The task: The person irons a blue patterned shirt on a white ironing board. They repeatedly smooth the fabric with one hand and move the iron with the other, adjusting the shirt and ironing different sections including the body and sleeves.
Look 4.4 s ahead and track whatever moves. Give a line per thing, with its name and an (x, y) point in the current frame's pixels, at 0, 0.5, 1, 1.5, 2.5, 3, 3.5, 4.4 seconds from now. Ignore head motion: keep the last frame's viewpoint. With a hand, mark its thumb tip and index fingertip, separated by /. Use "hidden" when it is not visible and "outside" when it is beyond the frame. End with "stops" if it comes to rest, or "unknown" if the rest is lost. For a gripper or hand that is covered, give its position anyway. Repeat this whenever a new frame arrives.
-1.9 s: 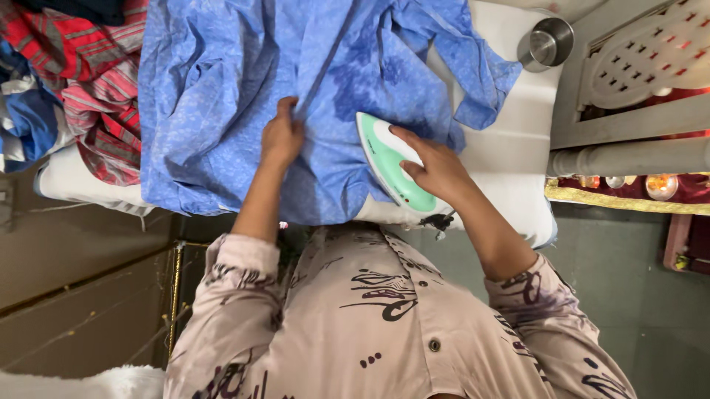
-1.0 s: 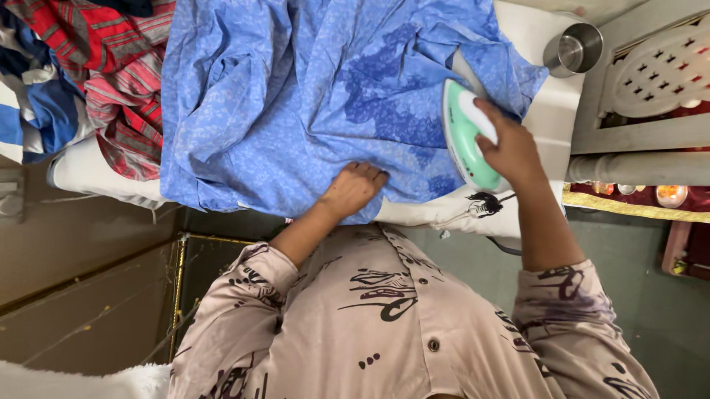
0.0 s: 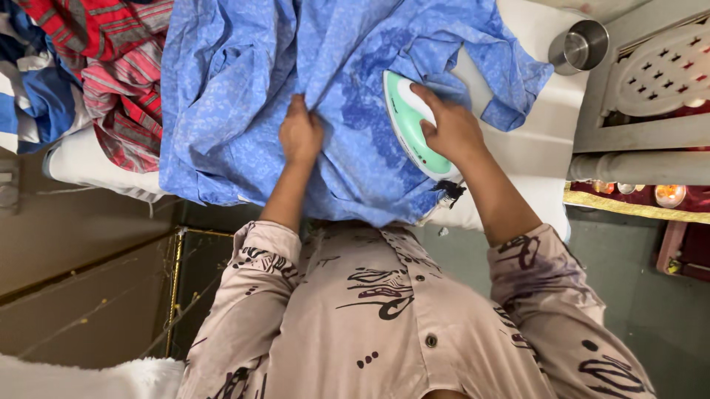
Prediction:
green and white iron: (419, 125) (404, 136) (439, 171) (518, 121) (478, 129) (509, 135) (469, 159) (401, 118)
blue patterned shirt: (327, 105) (325, 101) (329, 109) (327, 114) (311, 123) (305, 109) (303, 92) (317, 98)
left hand: (310, 113)/(303, 97) (302, 112)/(299, 106) (364, 93)/(341, 63) (365, 99)/(363, 82) (391, 212)/(392, 203) (408, 46)/(387, 17) (463, 7)/(444, 3) (247, 58)/(252, 36)
right hand: (422, 130)/(412, 92) (411, 137)/(397, 99) (447, 177)/(439, 142) (528, 133)/(555, 89) (488, 140)/(493, 97) (518, 153)/(534, 108) (477, 169)/(483, 126) (403, 113)/(402, 72)

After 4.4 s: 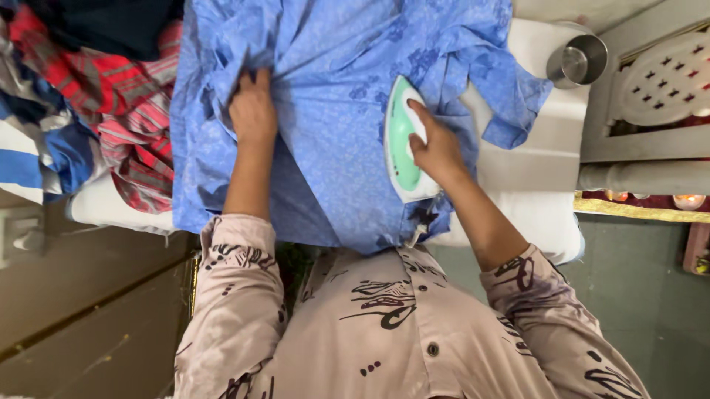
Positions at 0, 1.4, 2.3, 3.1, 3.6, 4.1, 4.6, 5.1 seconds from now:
green and white iron: (409, 140) (401, 105) (396, 121) (392, 152) (389, 130) (359, 124) (395, 102) (404, 78)
blue patterned shirt: (327, 122) (325, 117) (320, 108) (321, 112) (320, 112) (318, 113) (325, 115) (328, 116)
left hand: (260, 89)/(264, 69) (296, 112)/(281, 78) (306, 128)/(285, 82) (307, 131)/(287, 82) (308, 131)/(289, 82) (290, 116)/(290, 81) (286, 109)/(285, 81) (289, 109)/(287, 81)
right hand: (410, 134)/(409, 96) (400, 94)/(402, 57) (394, 117)/(381, 81) (401, 153)/(383, 120) (390, 126)/(376, 90) (358, 120)/(340, 83) (398, 95)/(393, 55) (407, 65)/(409, 27)

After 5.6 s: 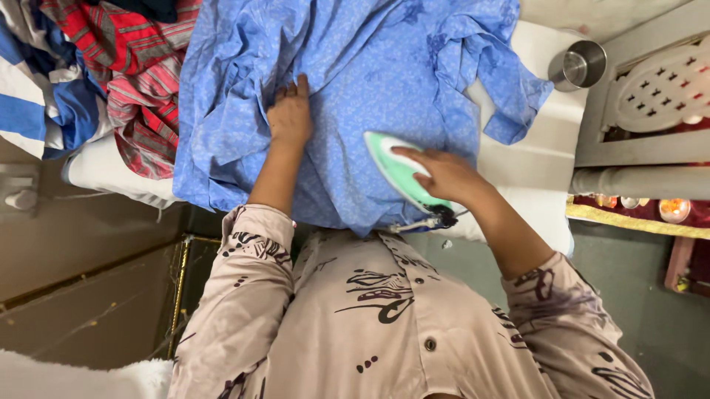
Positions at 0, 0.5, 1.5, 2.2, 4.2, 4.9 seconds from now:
green and white iron: (406, 170) (570, 130) (556, 170) (551, 161) stops
blue patterned shirt: (333, 113) (328, 115) (321, 115) (318, 109) (320, 89) (320, 96)
left hand: (304, 112)/(300, 76) (408, 160)/(398, 135) (322, 82)/(319, 78) (333, 82)/(335, 57) (455, 20)/outside (409, 108)/(414, 104)
right hand: (416, 177)/(395, 147) (555, 157)/(568, 144) (534, 193)/(571, 198) (423, 154)/(429, 117) (480, 183)/(513, 147) (454, 170)/(465, 168)

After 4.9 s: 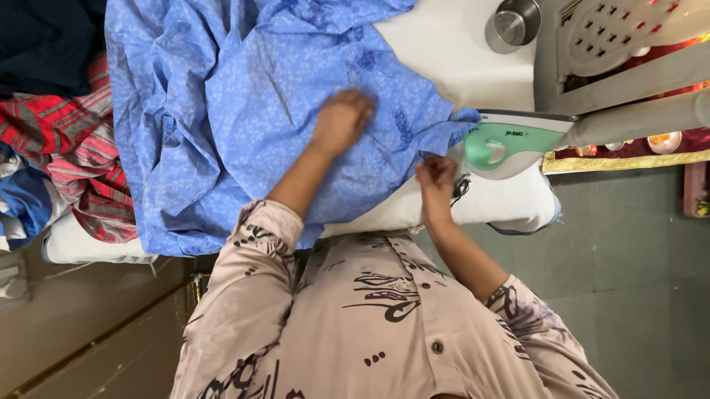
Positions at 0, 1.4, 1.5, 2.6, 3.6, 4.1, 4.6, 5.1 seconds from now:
green and white iron: (513, 141) (513, 141) (513, 141) (513, 141) (513, 141) (513, 141) (513, 141) (488, 127)
blue patterned shirt: (272, 122) (257, 129) (255, 129) (245, 131) (222, 126) (266, 140) (242, 122) (259, 120)
left hand: (362, 114)/(366, 108) (253, 55)/(261, 45) (240, 52)/(242, 46) (166, 20)/outside unknown
right hand: (420, 165)/(430, 160) (418, 188)/(421, 178) (419, 187)/(422, 177) (415, 165)/(434, 171) (327, 207)/(333, 195) (369, 203)/(362, 194) (418, 185)/(423, 176) (460, 155)/(489, 141)

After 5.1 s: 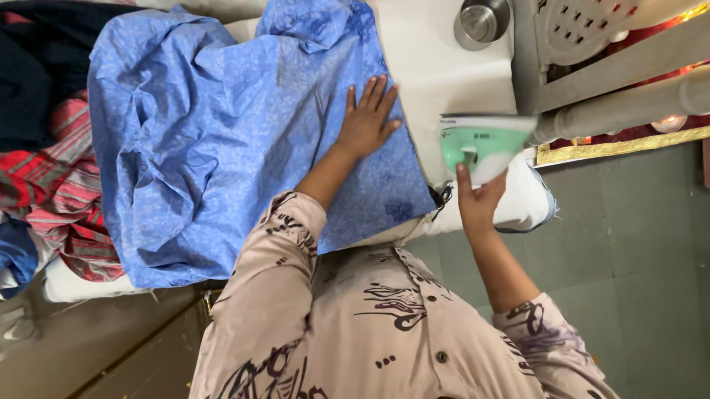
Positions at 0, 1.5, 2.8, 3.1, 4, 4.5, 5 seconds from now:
green and white iron: (484, 145) (377, 119) (322, 177) (360, 212) (428, 201) (455, 202) (494, 176)
blue patterned shirt: (255, 144) (262, 148) (256, 155) (258, 165) (257, 168) (257, 168) (247, 173)
left hand: (398, 118)/(390, 79) (252, 52)/(245, 49) (233, 100)/(229, 90) (263, 105)/(261, 86) (361, 161)/(345, 127) (382, 175)/(374, 141) (408, 163)/(417, 158)
right hand: (460, 165)/(489, 148) (394, 104)/(398, 68) (352, 168)/(334, 141) (394, 206)/(383, 179) (445, 187)/(448, 156) (468, 183)/(474, 153) (511, 158)/(535, 121)

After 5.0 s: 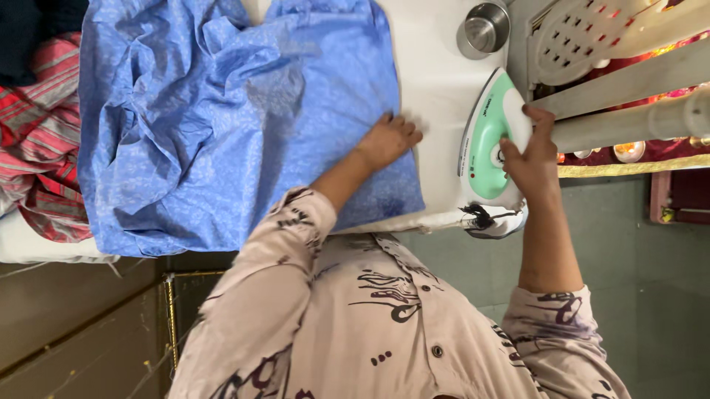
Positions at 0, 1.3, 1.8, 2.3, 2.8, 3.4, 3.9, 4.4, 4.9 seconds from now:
green and white iron: (495, 141) (433, 138) (457, 133) (465, 120) (467, 114) (433, 130) (432, 118) (441, 127) (433, 124)
blue patterned shirt: (250, 127) (264, 83) (264, 103) (266, 104) (281, 89) (269, 99) stops
left hand: (405, 145)/(414, 142) outside (361, 109)/(354, 51) (387, 14)/(388, 2) (437, 54)/(441, 40) (368, 103)/(357, 58) (363, 105)/(350, 63) stops
right hand: (505, 142)/(530, 109) (436, 139)/(445, 107) (462, 127)/(478, 97) (469, 112)/(485, 81) (470, 110)/(488, 79) (439, 128)/(456, 96) (434, 109)/(450, 82) (444, 122)/(457, 96) (435, 120)/(445, 89)

